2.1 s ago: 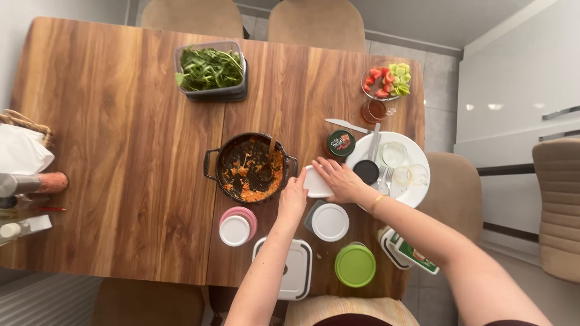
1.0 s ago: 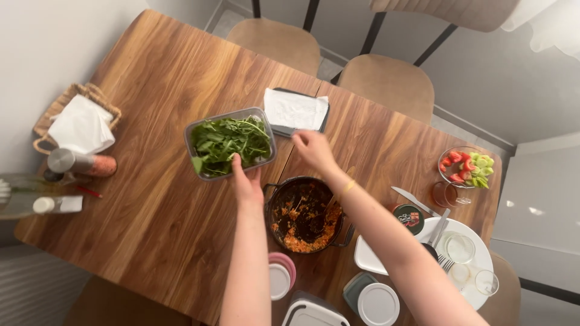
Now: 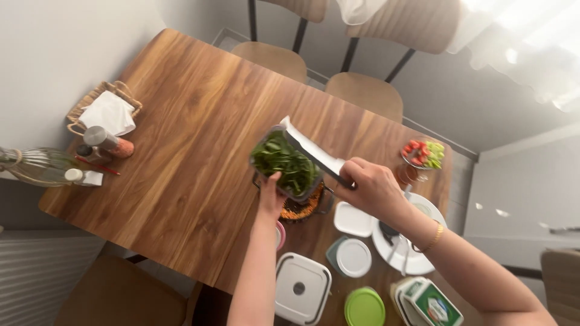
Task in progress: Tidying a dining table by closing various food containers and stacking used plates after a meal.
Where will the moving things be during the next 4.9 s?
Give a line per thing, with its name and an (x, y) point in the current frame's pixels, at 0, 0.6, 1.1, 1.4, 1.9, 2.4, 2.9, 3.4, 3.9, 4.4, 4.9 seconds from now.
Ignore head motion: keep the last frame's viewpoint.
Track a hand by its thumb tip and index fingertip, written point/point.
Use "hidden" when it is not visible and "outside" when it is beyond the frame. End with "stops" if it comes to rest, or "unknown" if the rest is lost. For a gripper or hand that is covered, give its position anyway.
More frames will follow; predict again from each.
clear container of leafy greens: (285, 164) (366, 249) (438, 321) outside outside outside outside outside outside outside outside
dark gray rectangular lid: (317, 158) (415, 255) (544, 301) outside outside outside outside outside outside outside outside
white paper towel: (313, 148) (385, 227) (440, 285) (448, 318) outside outside outside outside outside outside outside
left hand: (279, 172)/(269, 161) (357, 239)/(346, 220) (405, 304)/(399, 280) outside/(403, 308) outside/(410, 311) outside/(405, 306) outside/(402, 305) outside/(399, 302) outside/(410, 310) outside/(415, 316) outside/(423, 323)
right hand: (338, 181)/(350, 176) (443, 261)/(431, 241) (528, 297)/(509, 282) outside outside outside outside outside/(433, 318) (470, 319)/(462, 305) outside/(464, 322) outside

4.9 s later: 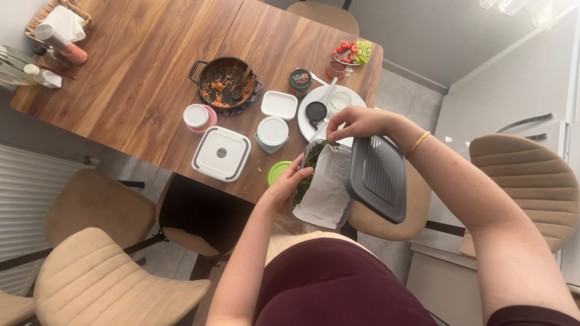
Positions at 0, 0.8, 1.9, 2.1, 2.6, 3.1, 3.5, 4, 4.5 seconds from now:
clear container of leafy greens: (321, 182) (318, 180) (313, 170) (311, 163) (310, 162) (303, 159) (306, 189) (311, 198) (309, 167)
dark gray rectangular lid: (377, 177) (373, 178) (321, 141) (312, 158) (310, 159) (303, 156) (306, 192) (311, 196) (309, 165)
left hand: (310, 170)/(305, 154) (307, 167)/(299, 153) (289, 154)/(297, 148) (278, 156)/(286, 145) (292, 160)/(286, 145) (287, 169)/(287, 154) (275, 164)/(282, 157) (273, 172)/(283, 175) (275, 185)/(274, 179)
right hand: (331, 140)/(331, 140) (335, 142)/(335, 140) (343, 125)/(339, 131) (338, 147)/(335, 145) (336, 154)/(336, 142) (341, 153)/(327, 153) (329, 165)/(320, 159) (330, 160)/(322, 163) (335, 152)/(321, 151)

